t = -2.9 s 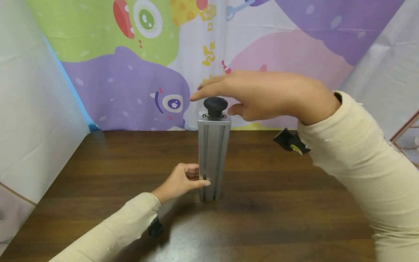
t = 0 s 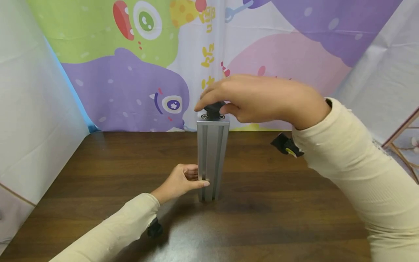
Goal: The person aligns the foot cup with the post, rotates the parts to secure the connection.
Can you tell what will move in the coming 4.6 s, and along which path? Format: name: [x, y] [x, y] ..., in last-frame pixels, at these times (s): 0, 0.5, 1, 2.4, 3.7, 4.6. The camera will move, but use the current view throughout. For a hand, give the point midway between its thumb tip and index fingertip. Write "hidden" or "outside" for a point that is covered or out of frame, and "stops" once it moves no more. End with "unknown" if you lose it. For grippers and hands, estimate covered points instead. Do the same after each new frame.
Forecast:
silver aluminum post: [211, 157] [212, 157] [213, 157] [211, 157] [236, 147] [213, 175]
black foot cup: [213, 108] [212, 107] [214, 107] [212, 107] [267, 99] [264, 172]
left hand: [207, 176] [207, 176] [207, 176] [207, 175] [211, 178] [172, 174]
right hand: [207, 110] [205, 107] [206, 111] [210, 112] [256, 96] [257, 170]

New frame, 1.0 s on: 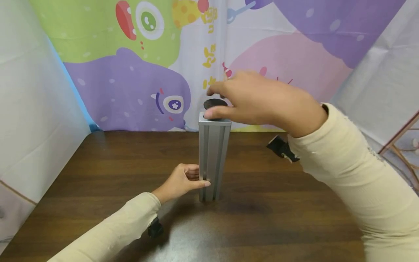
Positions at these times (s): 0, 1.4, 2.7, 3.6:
silver aluminum post: [213, 157] [212, 157] [237, 148] [213, 175]
black foot cup: [215, 106] [214, 107] [268, 99] [265, 173]
left hand: [208, 176] [208, 175] [211, 179] [173, 174]
right hand: [208, 111] [212, 112] [258, 97] [257, 171]

